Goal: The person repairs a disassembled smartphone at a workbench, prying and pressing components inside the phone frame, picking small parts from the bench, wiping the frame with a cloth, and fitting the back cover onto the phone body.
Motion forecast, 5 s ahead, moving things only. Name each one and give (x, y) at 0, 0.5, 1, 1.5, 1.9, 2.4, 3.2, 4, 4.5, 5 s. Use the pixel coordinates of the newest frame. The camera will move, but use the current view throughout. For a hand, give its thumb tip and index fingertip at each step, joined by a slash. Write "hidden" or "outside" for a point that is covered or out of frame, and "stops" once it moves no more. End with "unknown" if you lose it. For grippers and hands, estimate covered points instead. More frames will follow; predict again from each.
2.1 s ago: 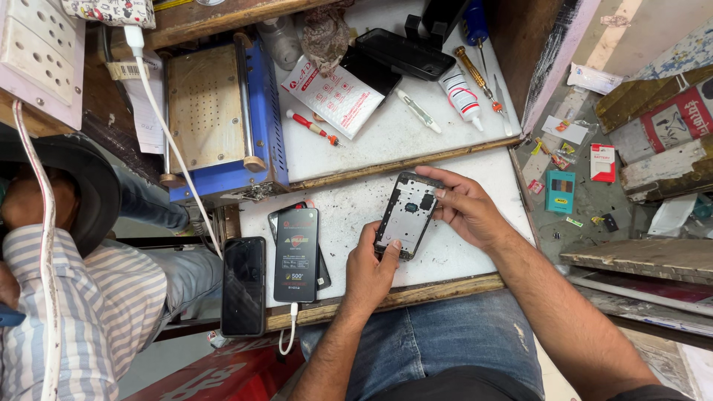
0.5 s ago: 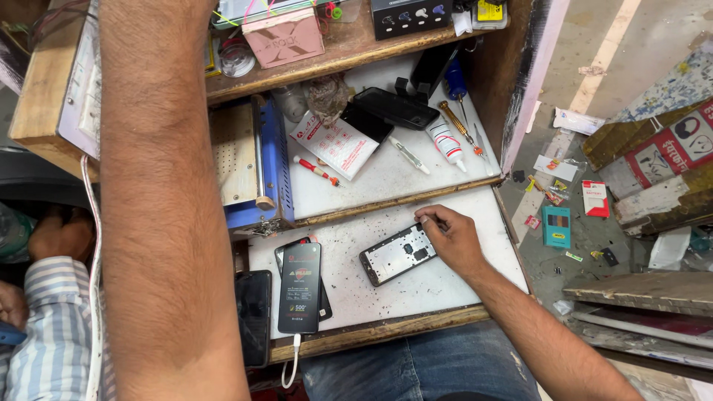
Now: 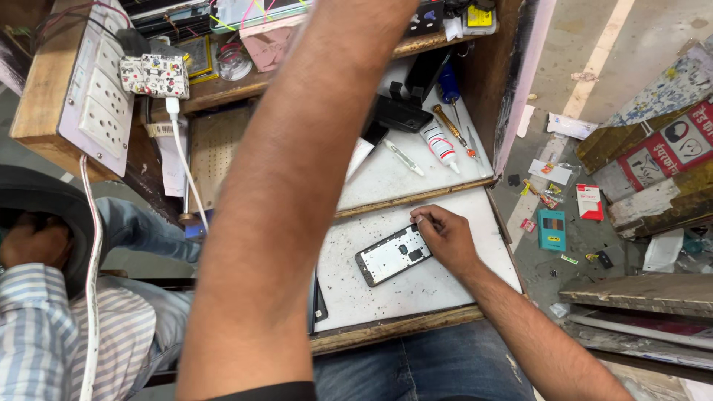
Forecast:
phone frame with silver inner plate: (393, 255) (393, 255) (393, 255) (393, 256) (403, 276) stops
phone display panel: hidden (376, 24) (403, 227) (415, 203) (398, 223) (399, 246) (396, 249) (392, 265) stops
right hand: (417, 220)/(411, 214) (418, 217)/(411, 211) (417, 234)/(413, 232) (424, 218)/(424, 212) (407, 236)/(412, 234) (409, 251)/(403, 240) (403, 255)/(399, 244) (409, 256)/(394, 248) stops

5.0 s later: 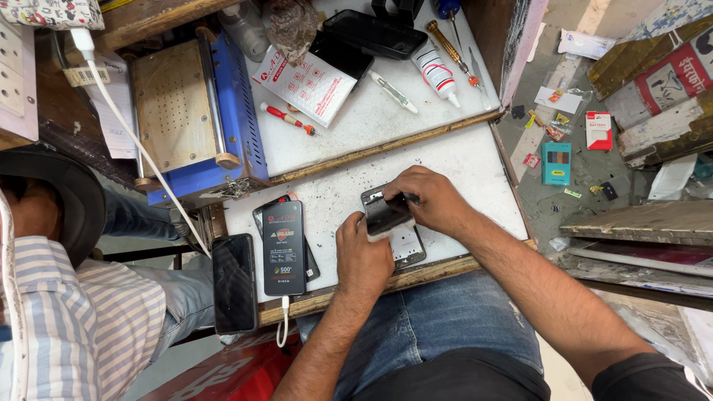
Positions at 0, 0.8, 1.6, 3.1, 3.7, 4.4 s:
phone display panel: (389, 215) (392, 204) (402, 203) (404, 205) (403, 204) (397, 199)
left hand: (384, 239)/(383, 231) (385, 232)/(390, 214) unknown

